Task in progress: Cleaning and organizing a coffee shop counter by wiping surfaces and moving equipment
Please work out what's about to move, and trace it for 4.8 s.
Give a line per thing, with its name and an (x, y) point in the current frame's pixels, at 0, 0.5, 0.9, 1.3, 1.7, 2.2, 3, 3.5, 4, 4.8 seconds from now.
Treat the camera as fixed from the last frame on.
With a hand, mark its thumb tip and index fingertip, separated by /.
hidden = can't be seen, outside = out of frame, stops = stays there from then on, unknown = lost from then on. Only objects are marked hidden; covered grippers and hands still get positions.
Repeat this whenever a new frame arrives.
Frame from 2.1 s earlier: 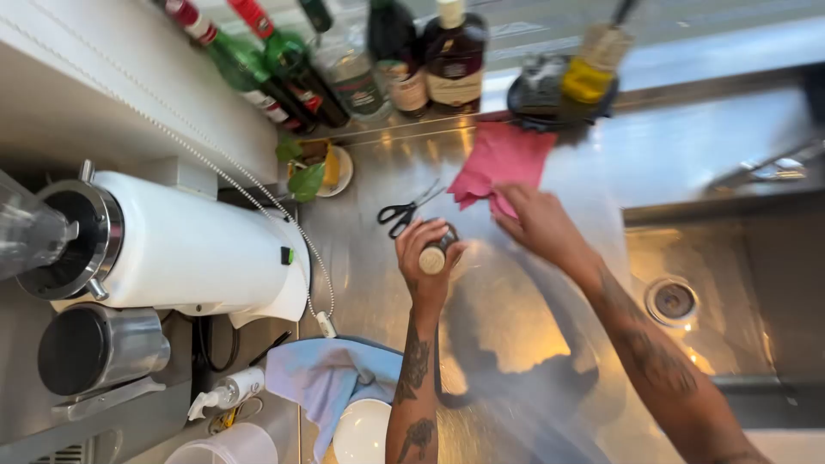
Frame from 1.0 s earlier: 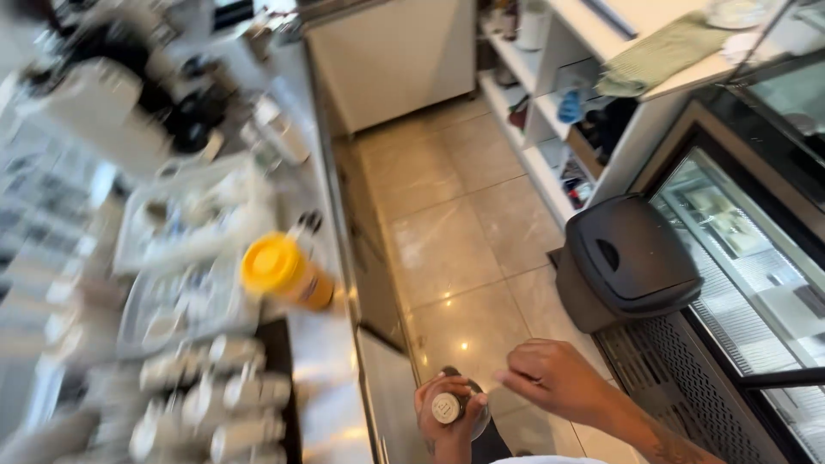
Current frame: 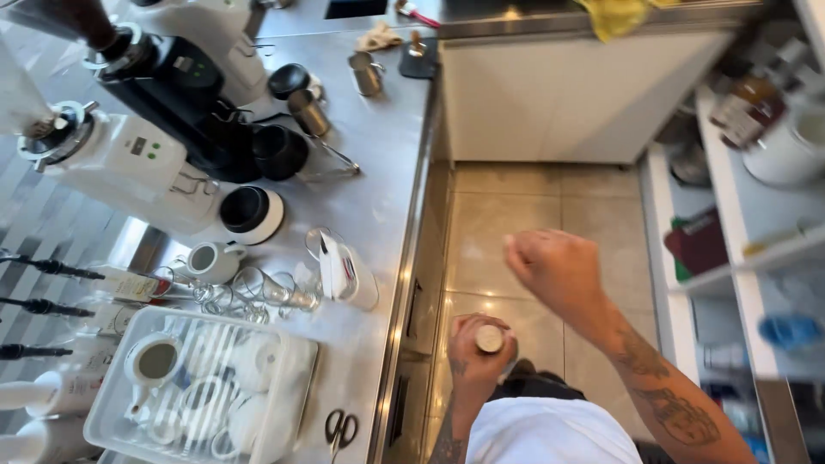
brown glass bottle with cork cap: (487, 344) (385, 177) (370, 141) (348, 188) (332, 188) stops
steel pitcher with milk: (366, 75) (366, 75) (366, 75) (366, 75) (365, 64) (377, 38) (416, 25) (405, 10) outside (369, 144)
empty steel pitcher: (308, 113) (308, 113) (308, 113) (308, 113) (308, 113) (307, 103) outside outside outside hidden
left hand: (511, 331)/(508, 334) (389, 122)/(388, 123) (358, 78)/(357, 78) (327, 132)/(325, 148) (322, 131)/(312, 146) (326, 77)/(288, 94) outside outside (361, 11)/(354, 20) (424, 155)/(413, 165)
right hand: (512, 238)/(534, 267) (574, 183)/(588, 199) (480, 62)/(488, 69) (385, 54)/(392, 55) (374, 50)/(379, 62) (389, 23)/(398, 34) (437, 15)/(443, 28) unknown

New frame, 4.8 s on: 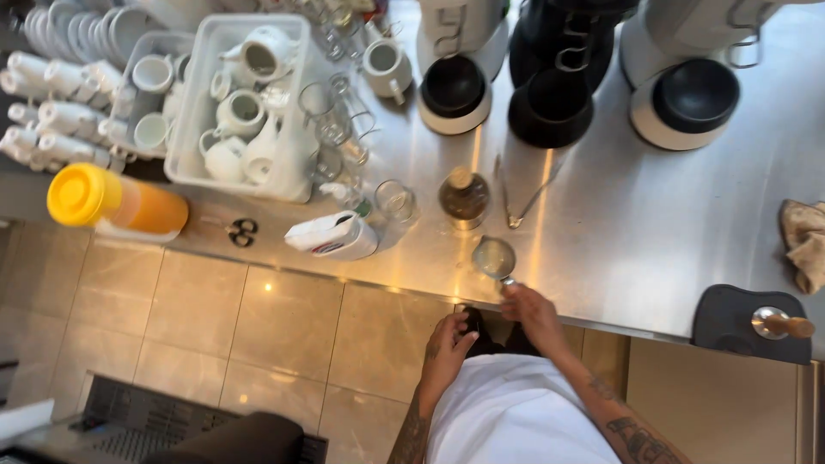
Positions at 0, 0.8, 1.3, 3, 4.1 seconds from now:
steel pitcher with milk: (494, 259) (463, 277) hidden hidden hidden
metal tongs: (520, 196) (237, 397) outside hidden hidden
left hand: (474, 335)/(467, 316) (337, 425)/(330, 415) outside outside outside

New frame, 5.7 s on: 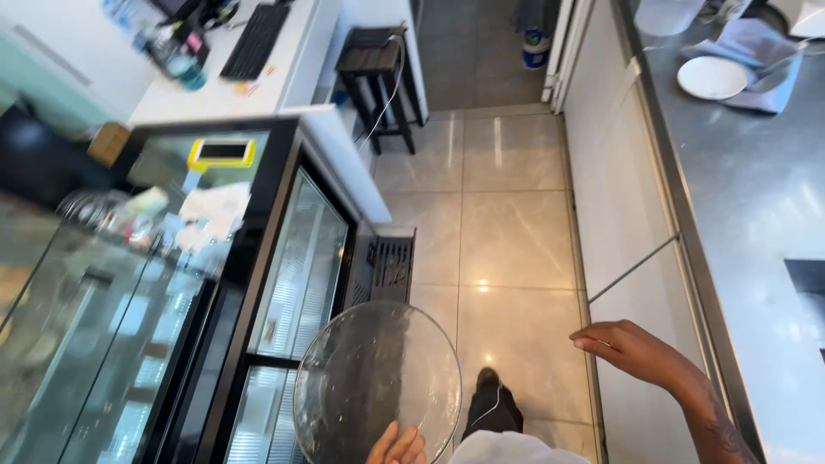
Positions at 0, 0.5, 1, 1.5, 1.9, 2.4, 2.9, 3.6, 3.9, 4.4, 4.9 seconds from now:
round clear glass plate: (378, 384) (456, 114) outside outside outside outside outside outside outside outside hidden
left hand: (391, 450)/(392, 426) (456, 151)/(458, 148) (490, 14)/(489, 21) outside outside outside outside outside outside outside outside
right hand: (576, 342)/(574, 345) (609, 173)/(603, 182) outside/(551, 13) outside outside outside outside outside outside outside outside

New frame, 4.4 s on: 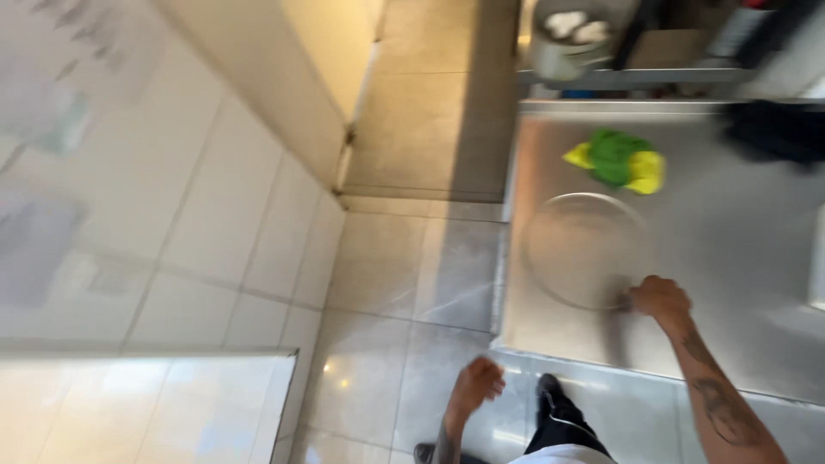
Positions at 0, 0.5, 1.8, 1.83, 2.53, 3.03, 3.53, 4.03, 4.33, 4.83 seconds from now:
left hand: (498, 369)/(496, 376) outside outside outside outside outside unknown
right hand: (632, 295)/(644, 301) (335, 424)/(348, 406) outside outside outside outside outside outside outside outside

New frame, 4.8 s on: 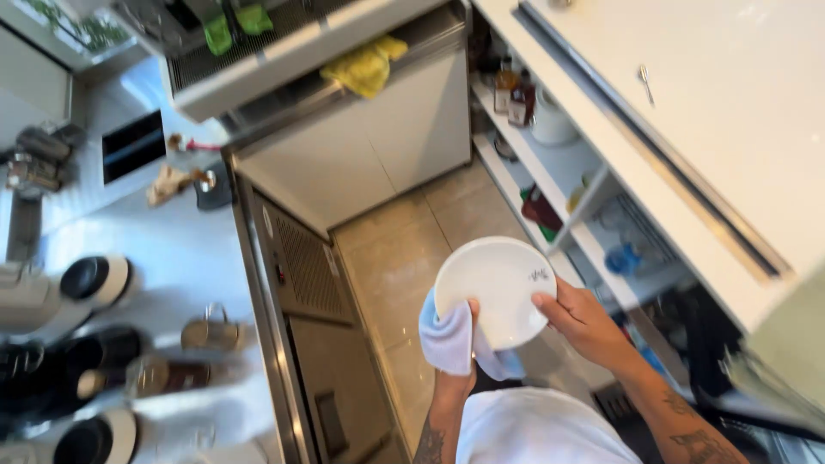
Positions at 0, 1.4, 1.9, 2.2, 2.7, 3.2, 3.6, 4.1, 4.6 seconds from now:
small white plate: (495, 293) outside outside outside hidden hidden hidden hidden hidden
light blue cloth: (449, 338) hidden hidden hidden (387, 207) (340, 335) outside outside outside
white milk bag in holder: outside outside outside outside outside outside outside (232, 446) (259, 333)
right hand: (538, 301)/(534, 307) outside outside unknown

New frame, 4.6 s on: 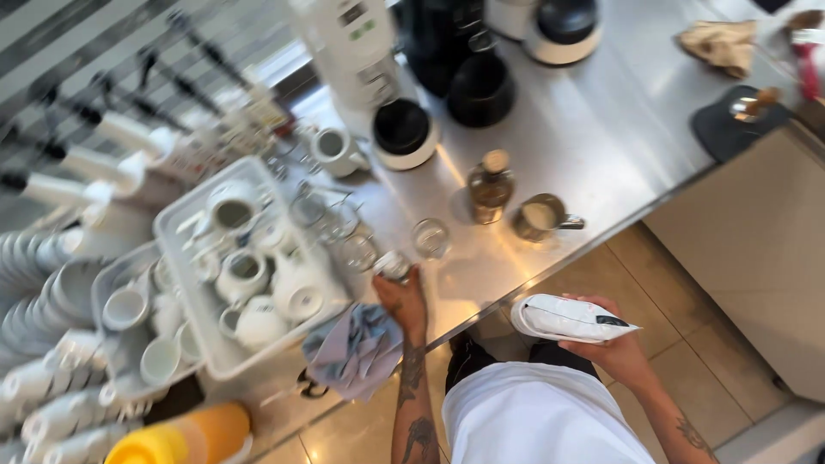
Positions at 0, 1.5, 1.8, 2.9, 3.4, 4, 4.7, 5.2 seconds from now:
white milk bag in holder: (571, 318) (655, 169) (628, 179) (635, 175) (638, 171) (622, 173) stops
shallow black dosing bowl: (565, 15) (565, 15) (565, 18) outside (624, 115) (607, 121) stops
red-handled brush: (808, 62) (808, 62) (808, 62) (808, 62) (808, 62) (817, 39) (547, 29) outside
left hand: (418, 269)/(382, 274) (695, 161)/(651, 156) (671, 169)/(619, 179) (680, 195)/(638, 206) (683, 159)/(633, 166) (689, 181)/(675, 192) (706, 181)/(695, 183) (752, 74)/(742, 69)
right hand: (562, 349)/(583, 301) outside/(679, 8) (604, 1)/(619, 0) outside (665, 81)/(657, 77) (814, 80)/outside (566, 40)/(559, 36) outside

